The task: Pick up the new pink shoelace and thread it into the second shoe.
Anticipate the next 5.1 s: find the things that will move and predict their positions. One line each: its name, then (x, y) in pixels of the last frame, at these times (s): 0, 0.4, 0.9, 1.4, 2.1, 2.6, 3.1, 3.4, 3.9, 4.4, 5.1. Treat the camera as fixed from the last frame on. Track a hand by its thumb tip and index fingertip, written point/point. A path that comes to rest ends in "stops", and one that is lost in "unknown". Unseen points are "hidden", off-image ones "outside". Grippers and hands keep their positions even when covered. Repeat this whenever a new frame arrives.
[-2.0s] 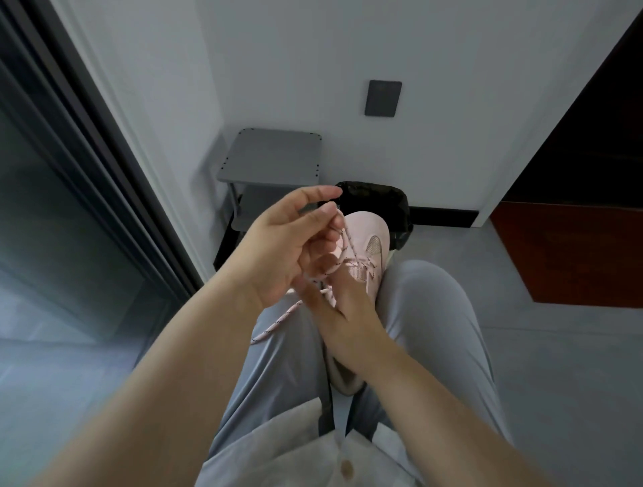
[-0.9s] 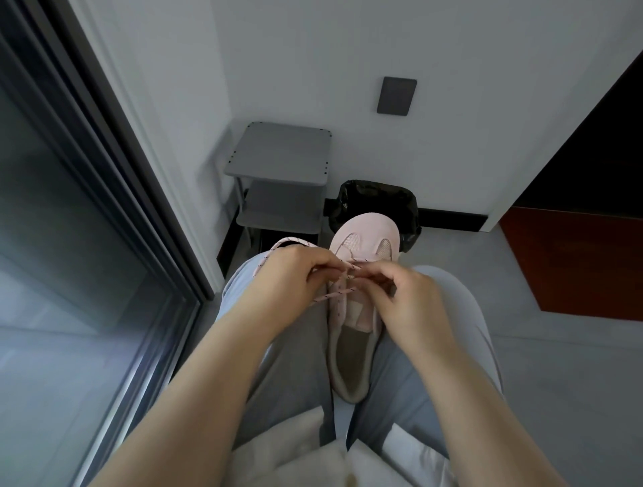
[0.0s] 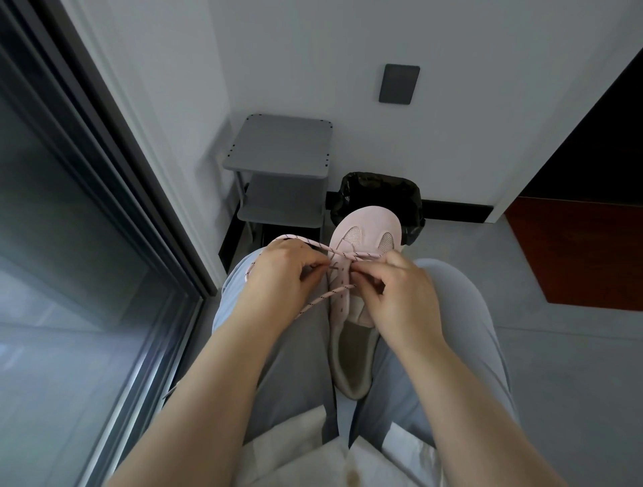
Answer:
pink striped shoelace: (340, 256) (341, 257) (343, 257) (357, 260) (376, 264) (379, 271) (369, 271) (381, 279) (371, 262) (364, 265) (373, 274)
left hand: (323, 264)/(332, 269) (328, 261)/(333, 260) (332, 266)/(340, 264) (336, 264)/(321, 253) (343, 256)/(337, 245) (348, 284)/(334, 287) (291, 240)/(302, 218) (396, 284)/(394, 284) (343, 225)/(346, 229) (364, 292)/(374, 290) (379, 282)/(362, 272)
right hand: (352, 275)/(346, 267) (350, 277)/(344, 266) (347, 276)/(342, 264) (389, 258)/(386, 260) (449, 246)/(449, 254) (511, 224)/(503, 240) (463, 240)/(455, 258) (388, 284)/(393, 282) (447, 286)/(454, 304) (393, 285)/(398, 292) (389, 293)/(395, 280)

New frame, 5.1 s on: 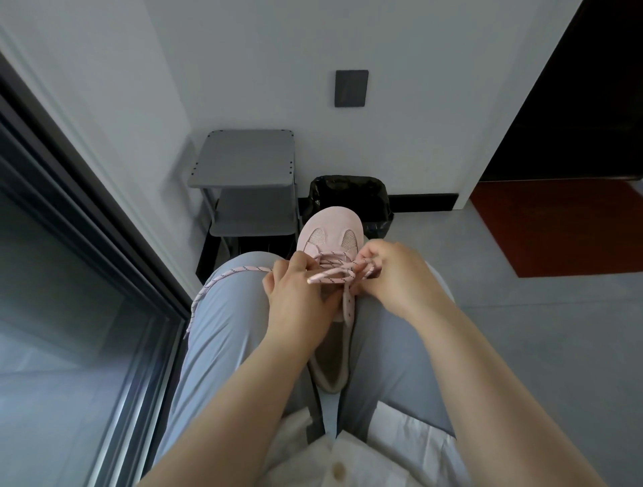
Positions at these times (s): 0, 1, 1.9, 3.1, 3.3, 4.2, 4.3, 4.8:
pink striped shoelace: (337, 270) (338, 270) (316, 274) (311, 262) (315, 262) (323, 263) stops
left hand: (343, 277)/(327, 269) (313, 281)/(319, 286) (262, 311)/(255, 319) (271, 231)/(299, 225) (282, 237)/(305, 230) (313, 273)/(317, 270) (310, 277)/(319, 272) (298, 271)/(307, 265)
right hand: (353, 286)/(357, 273) (364, 272)/(378, 285) (308, 314)/(307, 301) (300, 280)/(287, 285) (270, 285)/(262, 279) (326, 279)/(321, 272) (325, 282)/(322, 275) (317, 286)/(316, 282)

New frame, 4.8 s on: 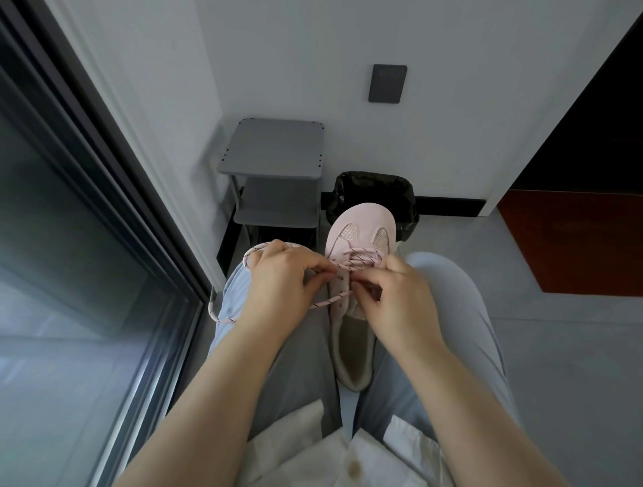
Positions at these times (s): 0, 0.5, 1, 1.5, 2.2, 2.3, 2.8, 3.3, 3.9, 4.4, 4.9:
pink striped shoelace: (353, 262) (356, 259) (365, 265) (362, 273) (370, 269) (369, 270) (376, 265) (376, 262) (371, 265) stops
left hand: (331, 266)/(340, 261) (340, 270)/(340, 267) (358, 289)/(335, 239) (333, 272)/(333, 255) (357, 289)/(330, 304) (346, 275)/(325, 292) (360, 285)/(360, 277) (412, 322)/(403, 296) (383, 293)/(383, 299) (362, 301)/(369, 291) (366, 303)/(371, 291)
right hand: (348, 283)/(347, 279) (349, 280)/(345, 277) (447, 235)/(443, 242) (379, 286)/(384, 282) (470, 232)/(459, 244) (490, 230)/(478, 242) (446, 250)/(446, 270) (394, 255)/(391, 270) (376, 292)/(370, 279) (395, 293)/(404, 302) (407, 301)/(408, 308)

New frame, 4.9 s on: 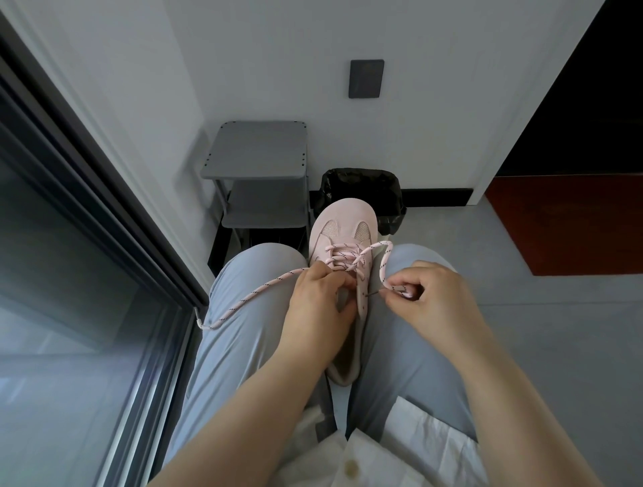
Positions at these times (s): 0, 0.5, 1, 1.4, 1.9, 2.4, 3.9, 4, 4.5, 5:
pink striped shoelace: (349, 260) (350, 260) (350, 266) (342, 274) (335, 277) (335, 276) (338, 265) stops
left hand: (351, 298)/(354, 286) (353, 298)/(358, 285) (329, 292)/(334, 295) (252, 248)/(250, 267) (293, 316)/(269, 334) (308, 281)/(309, 264) (308, 277)/(324, 276) (308, 285)/(323, 281) (314, 284)/(321, 280) (320, 275)/(313, 269)
right hand: (390, 292)/(391, 299) (385, 290)/(392, 300) (406, 248)/(401, 275) (364, 291)/(374, 290) (342, 311)/(345, 300) (317, 309)/(314, 305) (340, 294)/(341, 288) (342, 296)/(339, 290) (332, 299)/(333, 290) (351, 293)/(350, 289)

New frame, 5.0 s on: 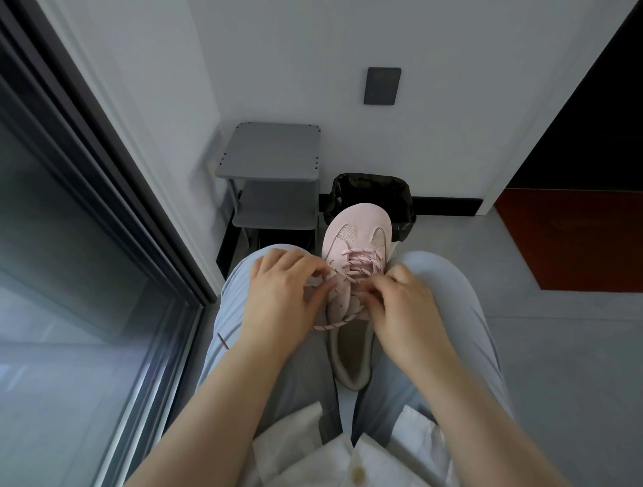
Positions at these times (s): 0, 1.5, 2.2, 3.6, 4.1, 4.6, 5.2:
pink striped shoelace: (353, 272) (358, 280) (356, 277) (351, 282) (361, 284) (352, 286) (352, 279)
left hand: (335, 277)/(327, 272) (311, 262)/(305, 262) (353, 324)/(355, 309) (319, 281)/(316, 270) (360, 262)/(365, 244) (307, 260)/(317, 243) (334, 318)/(337, 317)
right hand: (363, 297)/(362, 293) (382, 309)/(381, 312) (372, 314)/(370, 310) (344, 338)/(343, 335) (324, 298)/(314, 306) (372, 297)/(362, 288) (336, 326)/(333, 320)

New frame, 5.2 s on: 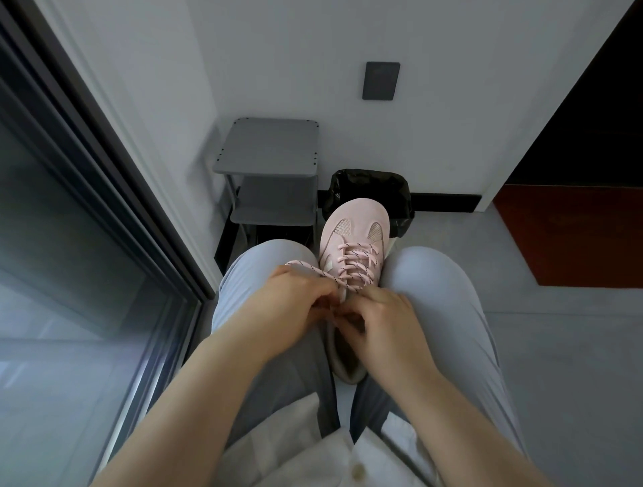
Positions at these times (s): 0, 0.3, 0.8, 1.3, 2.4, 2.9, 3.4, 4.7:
left hand: (333, 313)/(336, 312) (348, 298)/(351, 299) (330, 287)/(332, 291) (267, 320)/(312, 304) (328, 293)/(331, 284) (331, 293)/(333, 298) (335, 295)/(336, 302) (339, 306)/(330, 292)
right hand: (335, 321)/(332, 315) (340, 297)/(342, 296) (338, 312)/(349, 296) (336, 332)/(339, 325) (336, 319)/(343, 320) (345, 311)/(346, 301) (342, 309)/(341, 299) (355, 326)/(359, 332)

